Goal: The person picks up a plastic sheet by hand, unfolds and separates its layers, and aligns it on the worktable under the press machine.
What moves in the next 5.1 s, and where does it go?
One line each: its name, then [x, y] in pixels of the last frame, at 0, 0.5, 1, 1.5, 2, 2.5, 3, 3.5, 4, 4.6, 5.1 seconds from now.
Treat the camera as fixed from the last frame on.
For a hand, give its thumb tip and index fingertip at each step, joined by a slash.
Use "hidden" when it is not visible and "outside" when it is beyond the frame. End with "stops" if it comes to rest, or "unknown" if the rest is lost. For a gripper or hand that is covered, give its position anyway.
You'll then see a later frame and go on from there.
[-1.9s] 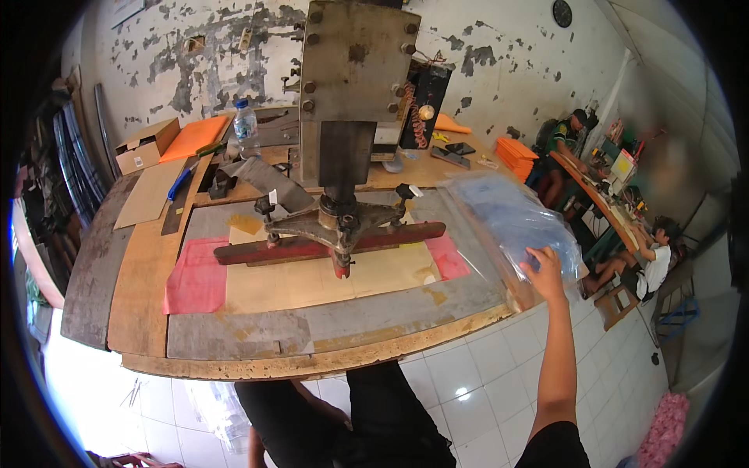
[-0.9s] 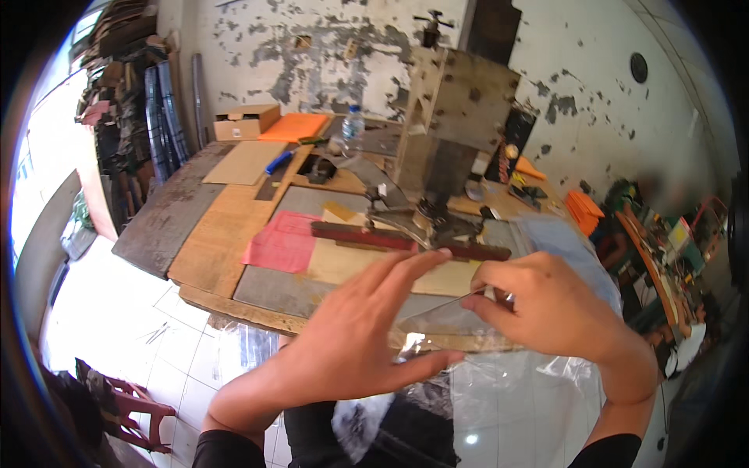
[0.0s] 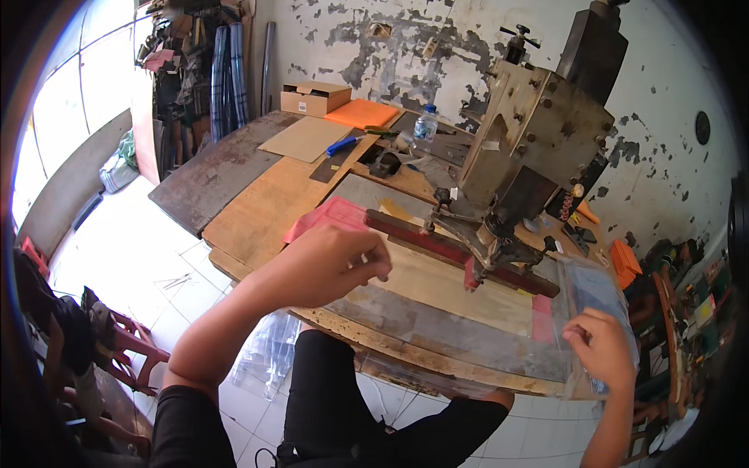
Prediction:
clear plastic sheet: [451, 345] [501, 350] [496, 380] [441, 384] [444, 404] [414, 432] [432, 417] [425, 418] [426, 417] [426, 413] [441, 406]
left hand: [384, 275]/[377, 271] [354, 348]/[392, 400] [386, 406]/[377, 428] [343, 352]/[339, 363] [355, 365]/[369, 383] [418, 382]/[428, 401] [422, 401]/[435, 400] [427, 407]/[440, 399] [433, 405]/[441, 396] [422, 397]/[437, 371] [377, 370]/[377, 341]
right hand: [567, 341]/[573, 338] [607, 285]/[606, 278] [626, 312]/[626, 304] [578, 366]/[577, 363] [575, 400]/[576, 398] [463, 459]/[479, 426] [485, 430]/[482, 412] [425, 428]/[443, 376] [436, 409]/[448, 377] [454, 393]/[456, 378] [523, 381]/[525, 382]

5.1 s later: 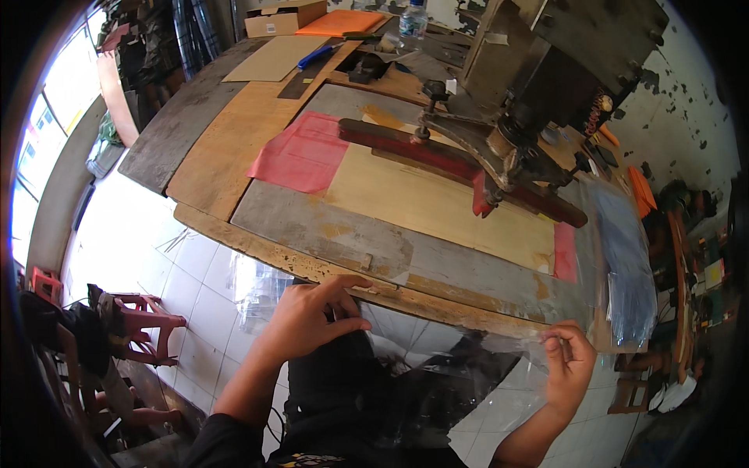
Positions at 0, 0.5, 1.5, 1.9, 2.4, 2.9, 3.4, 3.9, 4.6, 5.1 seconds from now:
clear plastic sheet: [445, 369] [455, 359] [435, 333] [438, 337] [439, 339] [442, 342] [442, 340] [444, 341] [440, 338] [439, 344]
left hand: [367, 324]/[364, 287] [401, 308]/[375, 233] [367, 248]/[370, 218] [370, 253]/[376, 233] [369, 251]/[375, 248] [377, 269]/[379, 254] [377, 272]/[379, 241] [377, 270]/[379, 244] [373, 260]/[376, 236] [365, 256]/[365, 234]
right hand: [543, 338]/[545, 337] [561, 306]/[557, 310] [523, 301]/[528, 292] [531, 312]/[538, 290] [527, 305]/[537, 299] [529, 303]/[538, 299] stops

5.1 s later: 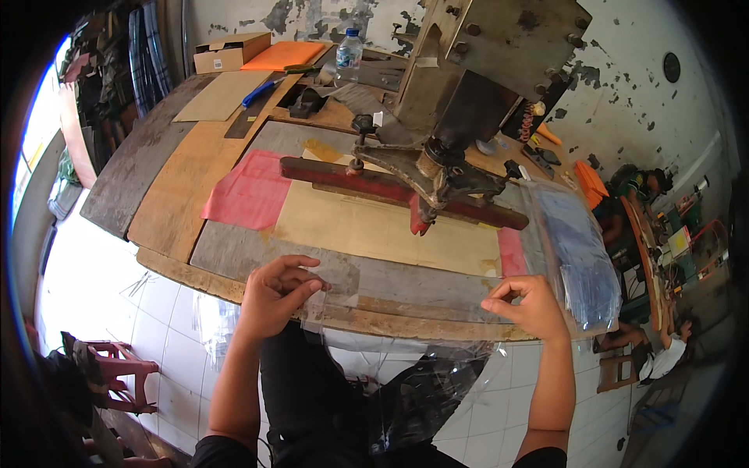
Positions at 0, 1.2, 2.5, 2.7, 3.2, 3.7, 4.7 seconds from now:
clear plastic sheet: [398, 357] [390, 359] [393, 343] [394, 321] [396, 320] [395, 327] [401, 322]
left hand: [316, 284]/[313, 264] [311, 281]/[308, 264] [315, 270]/[312, 252] [327, 242]/[326, 223] [331, 234]/[335, 230] [328, 242]/[334, 235] [333, 228]/[341, 217]
right hand: [484, 304]/[491, 302] [477, 306]/[495, 304] [486, 273]/[499, 273] [474, 251]/[480, 248] [466, 249]/[469, 246] [478, 265]/[469, 252] [481, 252]/[473, 236]

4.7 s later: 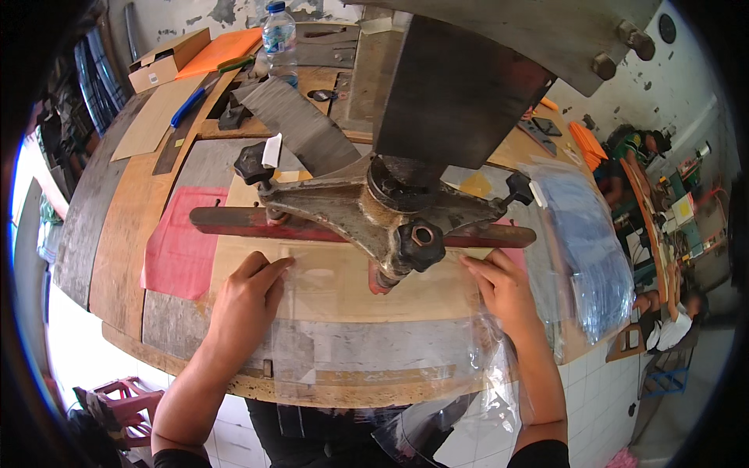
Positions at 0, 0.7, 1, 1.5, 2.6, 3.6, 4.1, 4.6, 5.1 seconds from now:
clear plastic sheet: [386, 357] [365, 356] [365, 356] [366, 356] [375, 365] [374, 383] stops
left hand: [280, 280]/[288, 263] [288, 285]/[295, 261] [288, 282]/[297, 259] [289, 280]/[298, 258] [291, 279]/[294, 254] [224, 379]/[190, 354] [228, 374]/[193, 354] stops
right hand: [475, 276]/[464, 257] [482, 272]/[479, 266] [482, 271]/[479, 265] [479, 270]/[471, 255] [481, 272]/[473, 259] [522, 373]/[542, 339] [524, 373]/[543, 337] [526, 375]/[544, 339] [525, 380]/[544, 342]

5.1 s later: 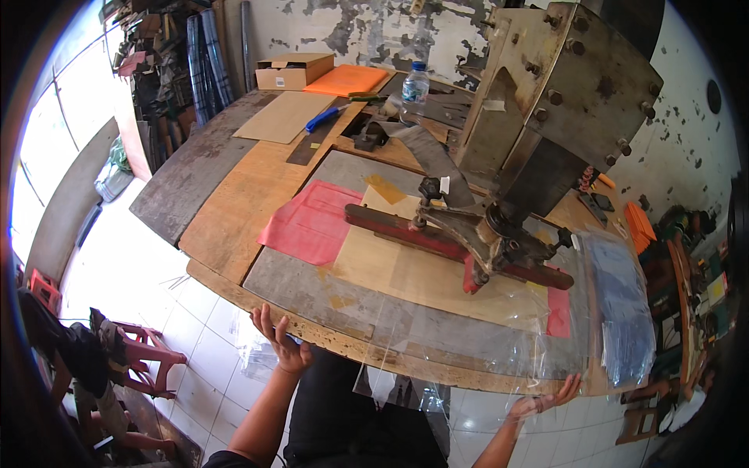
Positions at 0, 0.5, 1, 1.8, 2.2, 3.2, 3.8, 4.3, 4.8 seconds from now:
left hand: [305, 342]/[283, 316] [306, 343]/[282, 317] [319, 342]/[297, 317] [323, 343]/[301, 317] [323, 342]/[302, 315] [324, 343]/[304, 314] [324, 343]/[305, 315] [327, 341]/[309, 314] [330, 339]/[315, 312]
right hand: [553, 400]/[572, 374] [552, 398]/[571, 373] [553, 391]/[578, 371] [553, 391]/[578, 371] [552, 394]/[578, 370] [552, 392]/[576, 373] [553, 393]/[577, 370] [561, 395]/[582, 370] [589, 358]/[584, 344]

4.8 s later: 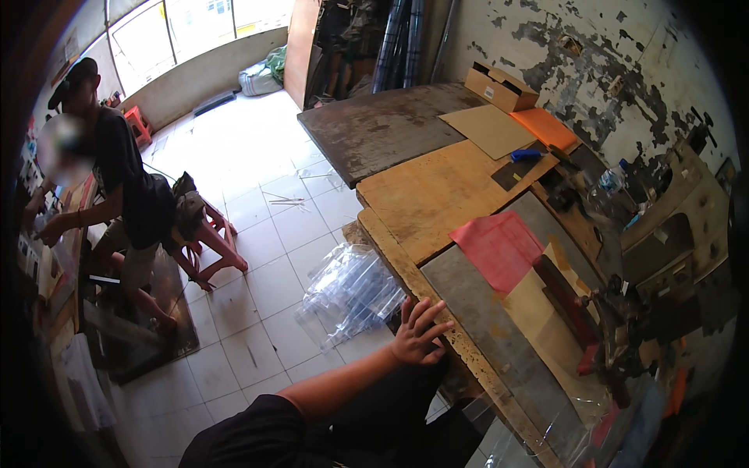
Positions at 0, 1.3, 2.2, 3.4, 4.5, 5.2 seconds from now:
clear plastic sheet: [538, 427] [523, 435] [509, 430] [507, 428] [508, 423] [498, 422]
left hand: [443, 350]/[451, 322] [445, 358]/[454, 323] [485, 354]/[492, 336] [489, 347]/[501, 338] [487, 337]/[496, 315] [471, 318]/[472, 319]
right hand: outside/[594, 460] outside/[587, 463] [570, 456]/[582, 422] stops

